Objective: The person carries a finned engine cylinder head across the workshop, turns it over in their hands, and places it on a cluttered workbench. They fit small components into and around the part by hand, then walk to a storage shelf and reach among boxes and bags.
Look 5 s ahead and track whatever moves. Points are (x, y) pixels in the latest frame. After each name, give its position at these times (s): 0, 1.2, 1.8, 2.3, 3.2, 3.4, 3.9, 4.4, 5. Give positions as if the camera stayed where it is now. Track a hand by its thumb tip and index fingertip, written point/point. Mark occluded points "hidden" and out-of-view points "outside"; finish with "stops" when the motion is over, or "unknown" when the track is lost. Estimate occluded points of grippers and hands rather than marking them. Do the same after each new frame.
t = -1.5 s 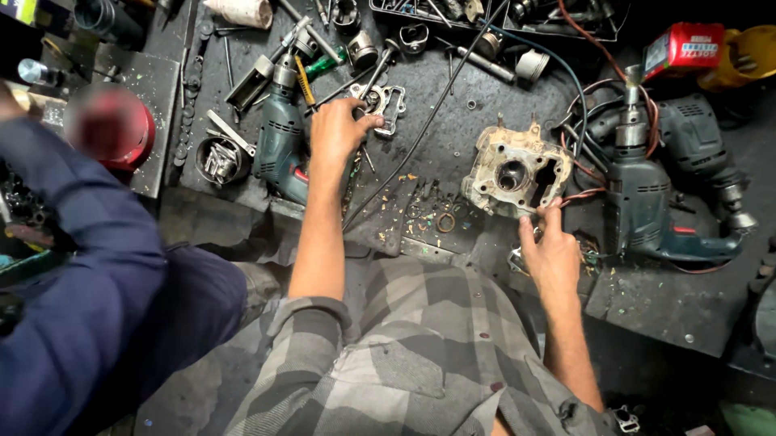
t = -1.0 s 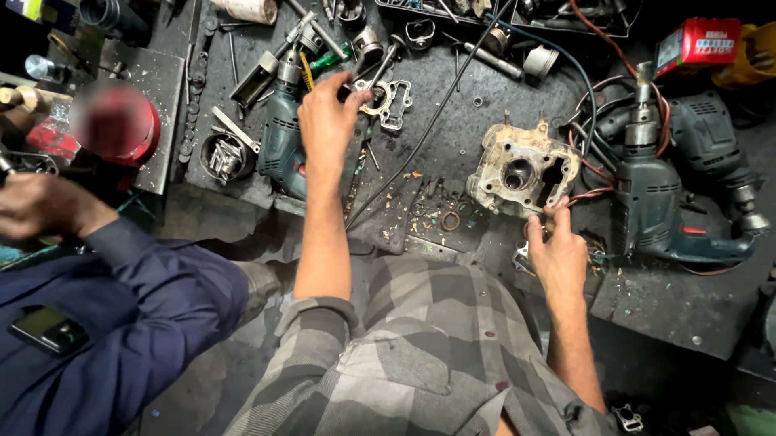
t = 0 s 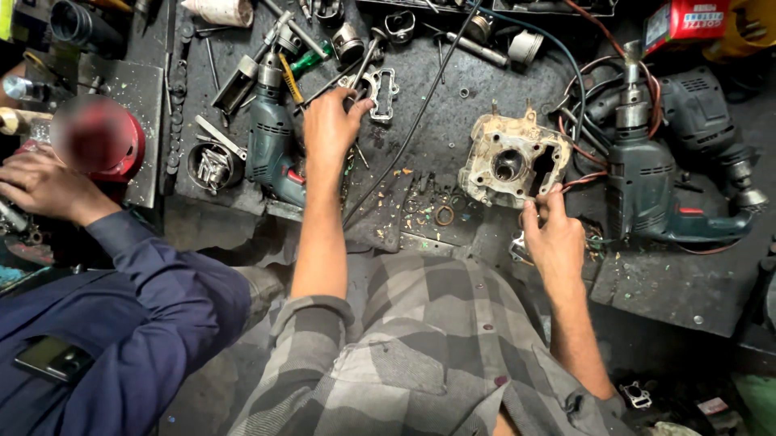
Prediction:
engine cylinder head: (515, 162) (506, 160) (491, 158) (487, 159) (501, 155) (503, 155) (511, 156) stops
left hand: (372, 100)/(351, 90) (476, 200)/(462, 146) (462, 197)/(457, 143) (461, 198)/(455, 139) (468, 194)/(459, 136) (469, 193)/(460, 135) (474, 194)/(466, 136) stops
right hand: (527, 204)/(541, 193) (537, 213)/(558, 181) (591, 183)/(667, 149) (591, 181)/(669, 150) (595, 174)/(671, 146) (596, 173)/(673, 145) (619, 178)/(678, 151) (520, 169)/(525, 147) (489, 140)/(491, 127)

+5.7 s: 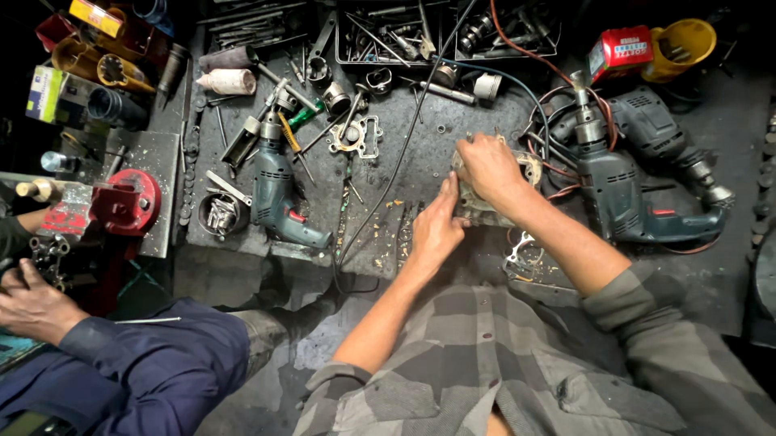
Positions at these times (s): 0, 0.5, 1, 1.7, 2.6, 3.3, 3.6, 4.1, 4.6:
yellow-handled screwdriver: (291, 138) (291, 138) (294, 131) (466, 139) hidden (491, 151) (492, 152) hidden hidden
left hand: (464, 222)/(450, 172) (415, 179)/(410, 165) (294, 137)/(291, 133) (473, 153)/(477, 135) (471, 184)/(458, 146) (490, 186)/(454, 152) stops
right hand: (464, 171)/(468, 157) (535, 191)/(536, 183) (544, 217)/(545, 209) (511, 212)/(509, 202) (471, 123)/(463, 124) (493, 131)/(496, 160) (492, 129)/(501, 158) (483, 144)/(508, 156) (499, 131)/(491, 157)

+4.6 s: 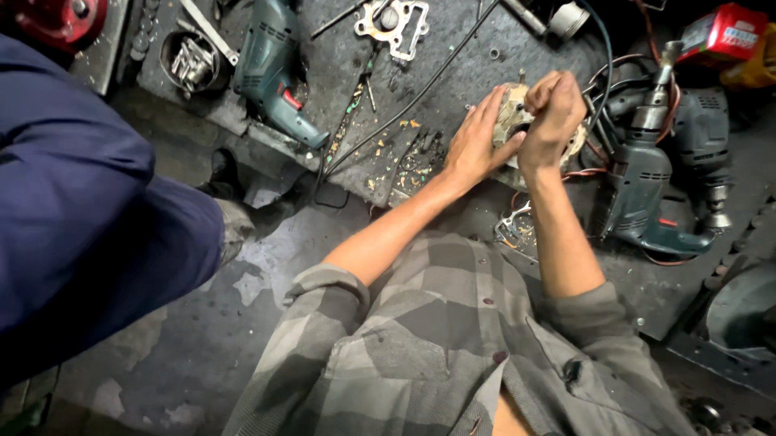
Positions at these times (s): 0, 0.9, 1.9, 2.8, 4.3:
engine cylinder head: (536, 136) (532, 138) (521, 136) (466, 174) (467, 164)
left hand: (522, 138)/(499, 85) (530, 139)/(503, 76) (489, 185)/(501, 121) (460, 162)/(446, 118) (487, 208)/(474, 130)
right hand: (570, 78)/(543, 107) (686, 11)/(672, 65) (554, 138)/(573, 121) (503, 194)/(514, 175) (496, 167)/(501, 159)

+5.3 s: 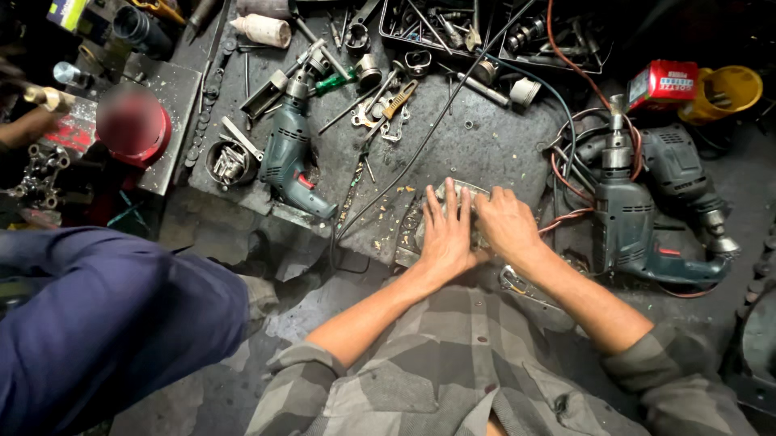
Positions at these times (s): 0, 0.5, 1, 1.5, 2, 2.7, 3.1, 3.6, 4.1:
engine cylinder head: (466, 220) (461, 221) (466, 216) (485, 228) hidden hidden hidden hidden hidden
left hand: (493, 255)/(462, 189) (492, 255)/(463, 190) (495, 249)/(466, 182) (501, 263)/(499, 212) (413, 330)/(395, 310) outside outside outside outside
right hand: (485, 220)/(487, 205) (483, 213)/(490, 203) (537, 229)/(537, 223) (543, 216)/(542, 201) (414, 225)/(412, 217) outside outside outside outside

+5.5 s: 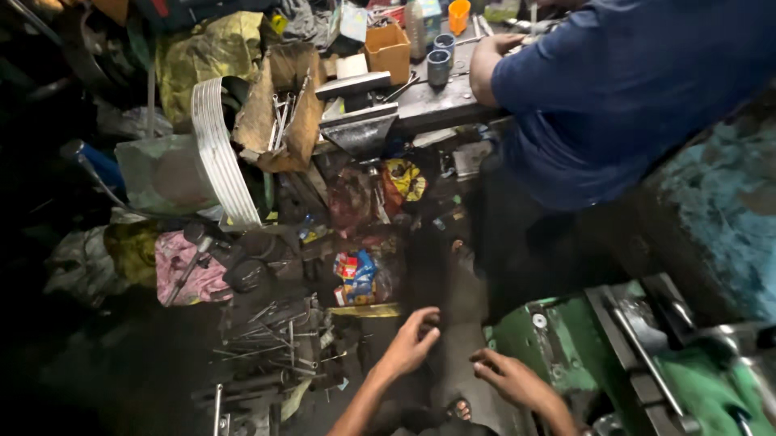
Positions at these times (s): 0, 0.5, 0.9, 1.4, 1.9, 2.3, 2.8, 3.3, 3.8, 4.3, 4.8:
left hand: (437, 331)/(436, 309) (390, 194)/(388, 197) (383, 220)/(381, 224) (370, 212)/(367, 220) (366, 199)/(366, 205) (372, 193)/(369, 204) (373, 195)/(370, 205) (370, 201)/(367, 211) (362, 210)/(362, 215) (369, 216)/(372, 221) (338, 225)/(344, 231)
right hand: (476, 368)/(473, 360) (446, 256)/(449, 240) (434, 272)/(432, 272) (424, 236)/(425, 234) (411, 201)/(411, 200) (400, 155)/(402, 143) (416, 161)/(413, 150) (454, 163)/(458, 157) (449, 162)/(461, 151) (453, 164)/(464, 155) (452, 151)/(458, 143)

